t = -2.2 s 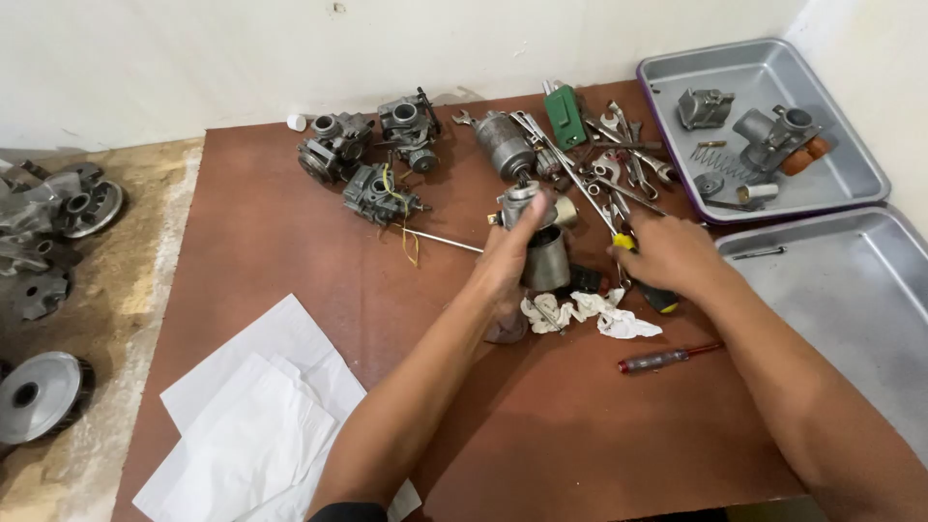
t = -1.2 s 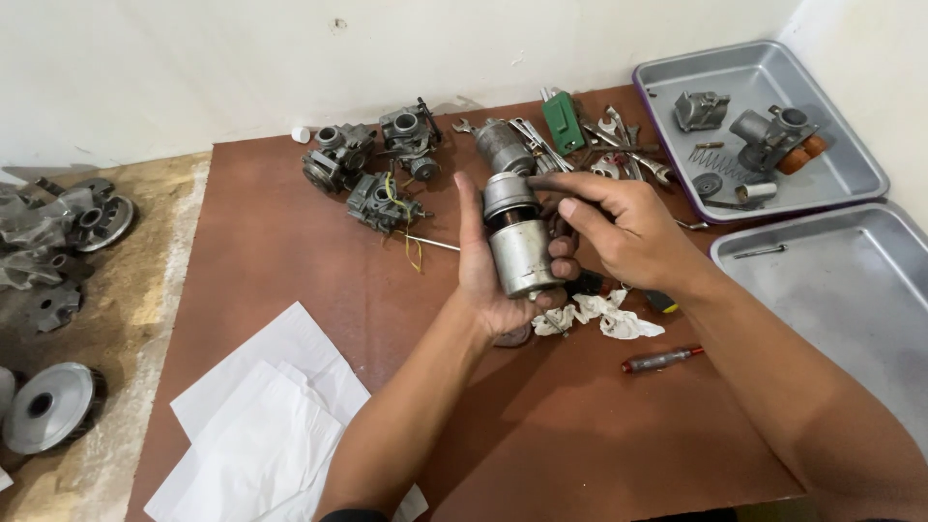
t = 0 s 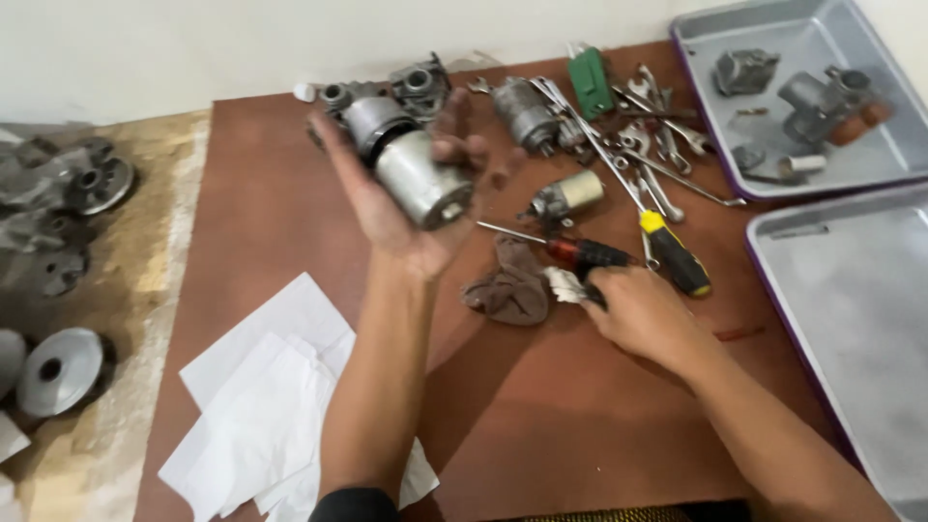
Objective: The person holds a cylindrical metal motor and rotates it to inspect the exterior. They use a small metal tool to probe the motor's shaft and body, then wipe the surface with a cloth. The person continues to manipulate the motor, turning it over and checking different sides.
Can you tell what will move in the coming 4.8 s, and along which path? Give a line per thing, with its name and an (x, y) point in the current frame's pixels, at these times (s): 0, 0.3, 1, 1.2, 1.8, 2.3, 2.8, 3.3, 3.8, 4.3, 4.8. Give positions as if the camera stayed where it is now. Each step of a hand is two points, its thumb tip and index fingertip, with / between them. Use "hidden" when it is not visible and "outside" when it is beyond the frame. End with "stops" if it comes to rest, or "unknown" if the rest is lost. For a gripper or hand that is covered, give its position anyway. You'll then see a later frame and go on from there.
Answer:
large silver cylindrical starter motor: (410, 164) (424, 172) (429, 182) (444, 191) (444, 220) (435, 195) (446, 201) (454, 195) (489, 202) (535, 218) (584, 190)
long thin steel bolt: hidden (591, 282) (507, 238) (508, 235) (510, 229) (511, 224) (517, 223) (528, 226) hidden hidden hidden
left hand: (319, 118)/(451, 92) (332, 119)/(467, 96) (335, 131)/(476, 89) (347, 145)/(494, 86) (355, 220)/(488, 96) (314, 140)/(473, 85) (368, 168)/(452, 102) (344, 153)/(464, 127) (380, 173)/(509, 113) (450, 199)/(580, 115) (458, 148)/(561, 55)
right hand: (591, 305)/(603, 299) (619, 299)/(618, 285) (531, 268)/(529, 245) (516, 248)/(524, 228) (493, 255)/(508, 240) (488, 241)/(501, 231) (496, 234)/(508, 231) (496, 240)/(511, 240) (530, 272)/(544, 223) (613, 221)/(577, 202) (705, 201)/(637, 186)

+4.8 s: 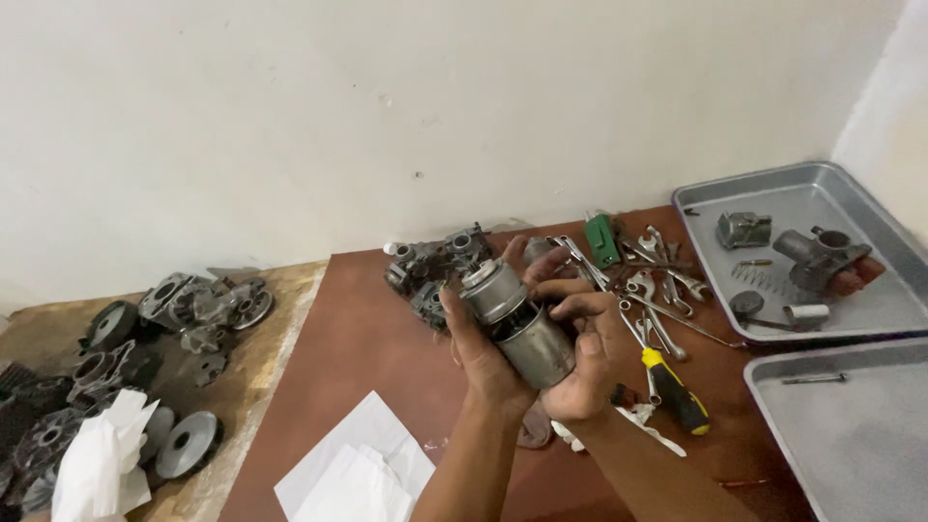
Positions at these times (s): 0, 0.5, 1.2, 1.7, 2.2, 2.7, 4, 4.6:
large silver cylindrical starter motor: (519, 328) (553, 309) (557, 311) (553, 320) (559, 321) (558, 332) (561, 354) (501, 321)
long thin steel bolt: hidden hidden hidden hidden hidden hidden (599, 311) (558, 338)
left hand: (435, 299)/(517, 238) (483, 268)/(537, 259) (483, 257)/(560, 269) (479, 258)/(567, 275) (504, 268)/(558, 266) (517, 292)/(558, 274) (530, 327)/(549, 287) (448, 295)/(486, 273)
right hand: (586, 339)/(554, 327) (605, 350)/(585, 286) (639, 348)/(606, 307) (615, 347)/(595, 310) (630, 341)/(593, 276) (622, 359)/(580, 300) (624, 363)/(601, 326) (556, 351)/(564, 334)

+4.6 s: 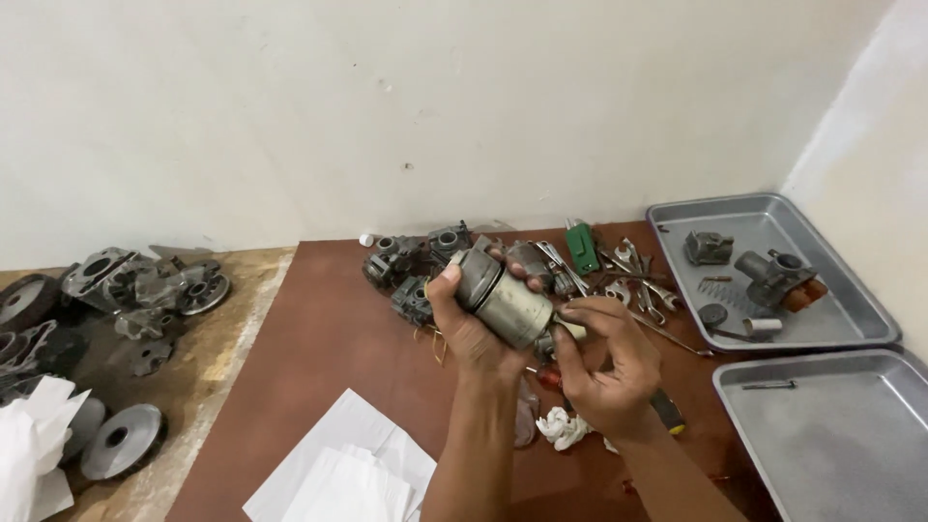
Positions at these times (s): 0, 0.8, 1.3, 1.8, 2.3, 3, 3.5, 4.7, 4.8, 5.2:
large silver cylindrical starter motor: (503, 302) (521, 307) (519, 306) (520, 306) (518, 309) (571, 324) (635, 309) (569, 296) (549, 286) (499, 287)
long thin steel bolt: (560, 320) (577, 328) (576, 325) (574, 324) hidden hidden hidden (589, 353) (565, 340) (540, 330)
left hand: (453, 271)/(490, 254) (471, 282)/(507, 261) (475, 287)/(507, 261) (483, 292)/(487, 253) (498, 301)/(482, 264) (488, 271)/(565, 234) (547, 345)/(608, 225) (509, 280)/(569, 238) (479, 278)/(532, 253) (451, 309)/(468, 240)
right hand: (556, 333)/(567, 316) (572, 343)/(564, 332) (576, 345)/(573, 315) (569, 342)/(564, 322) (568, 341)/(549, 331) (549, 379)/(577, 277) (682, 319)/(646, 248) (631, 299)/(601, 241) (620, 299)/(598, 243) (535, 338)/(546, 329)

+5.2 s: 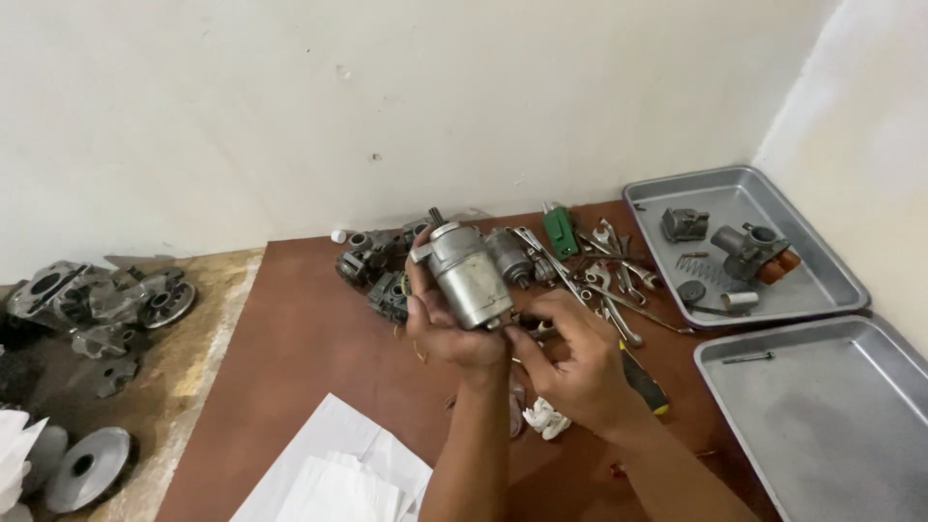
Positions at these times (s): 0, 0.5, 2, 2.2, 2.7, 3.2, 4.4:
large silver cylindrical starter motor: (468, 277) (481, 291) (423, 278) (421, 280) (424, 278) (427, 276) (455, 267)
long thin steel bolt: (515, 319) hidden (461, 336) (459, 338) (466, 336) (466, 331) (490, 316)
long thin steel bolt: hidden hidden (745, 441) (751, 432) (660, 443) stops
left hand: (418, 305)/(433, 229) (459, 324)/(440, 235) (429, 274)/(380, 293) (405, 303)/(377, 288) (451, 256)/(393, 285) (416, 286)/(387, 283) (410, 281)/(432, 225)
right hand: (510, 327)/(520, 317) (524, 321)/(508, 314) (780, 463)/(787, 471) (780, 454)/(783, 463) (680, 455)/(687, 460) (654, 348)/(667, 349) (635, 291)/(625, 281)

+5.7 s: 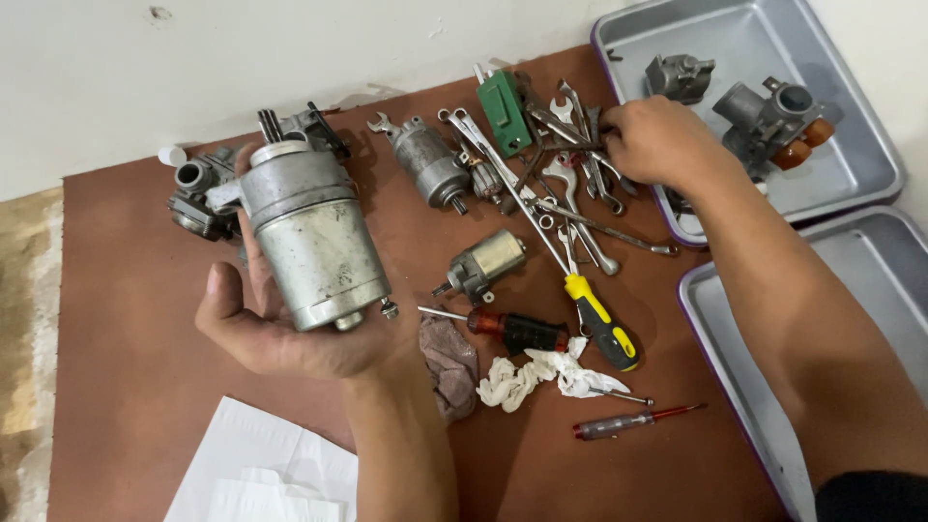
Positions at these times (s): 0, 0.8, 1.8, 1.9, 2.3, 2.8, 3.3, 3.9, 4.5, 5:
large silver cylindrical starter motor: (312, 236) (244, 235) (256, 236) (261, 237) (261, 240) (249, 242) (246, 246) (272, 239) (302, 232) (329, 217)
long thin steel bolt: (389, 309) (331, 306) (341, 311) (344, 312) (344, 313) (334, 313) (329, 316) (346, 306) (372, 302) (385, 300)
yellow and black screwdriver: (599, 319) (602, 329) (608, 295) (606, 295) (582, 321) (595, 330) stops
left hand: (220, 281)/(245, 159) (178, 299)/(163, 258) (193, 298)/(174, 268) (187, 293)/(178, 272) (186, 295)/(171, 266) (176, 301)/(169, 277) (202, 326)/(175, 263) (256, 268)/(209, 252) (220, 284)/(210, 226) (225, 250)/(274, 158)
right hand: (627, 146)/(615, 138) (558, 307)/(566, 289) (627, 309)/(621, 273) (626, 311)/(629, 280) (592, 366)/(584, 333) (611, 342)/(600, 319) (610, 293)/(612, 255) (613, 301)/(599, 273) (717, 219)/(728, 214) (723, 221)/(731, 194)

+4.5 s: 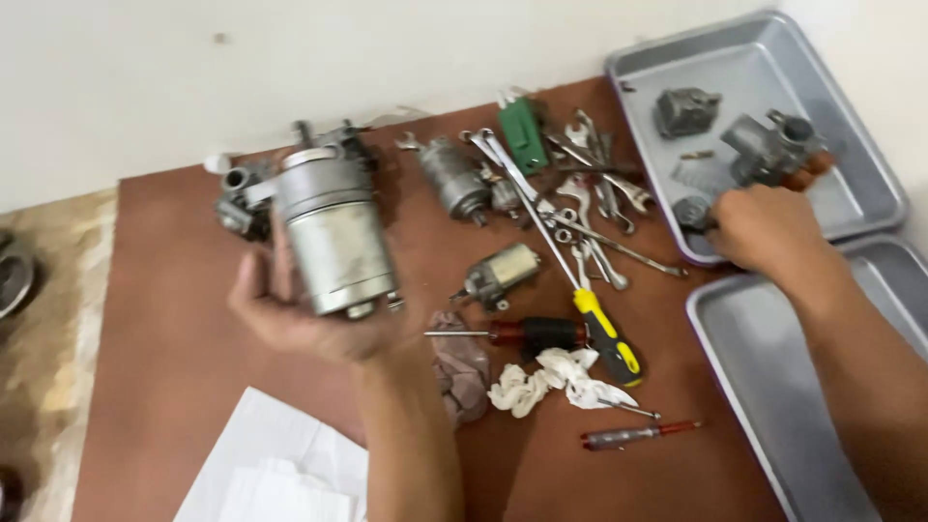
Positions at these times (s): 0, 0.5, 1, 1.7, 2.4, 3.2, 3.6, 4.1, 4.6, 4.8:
large silver cylindrical starter motor: (335, 235) (358, 224) (375, 227) (381, 228) (375, 240) (376, 247) (342, 269) stops
long thin steel bolt: (394, 302) (406, 301) (427, 301) (437, 298) (445, 297) (463, 278) hidden hidden hidden hidden
small dark wrench: (712, 226) (710, 220) (568, 282) (476, 297) (496, 300) (507, 280) (509, 300) (499, 298) (502, 287) (496, 285)
left hand: (262, 280)/(257, 227) (265, 250)/(311, 170) (292, 247)/(336, 144) (299, 252)/(330, 152) (306, 256)/(323, 159) (328, 275)/(320, 152) (295, 316)/(270, 169) (298, 326)/(276, 180) (316, 313)/(275, 200) (290, 326)/(265, 187)
right hand: (724, 238)/(736, 234) (730, 240)/(738, 214) (569, 293)/(558, 278) (447, 308)/(449, 299) (455, 297)/(452, 300) (477, 289)/(469, 287) (463, 296)/(462, 281) (458, 292)/(457, 263) (460, 288)/(448, 269) (457, 292)/(438, 277)

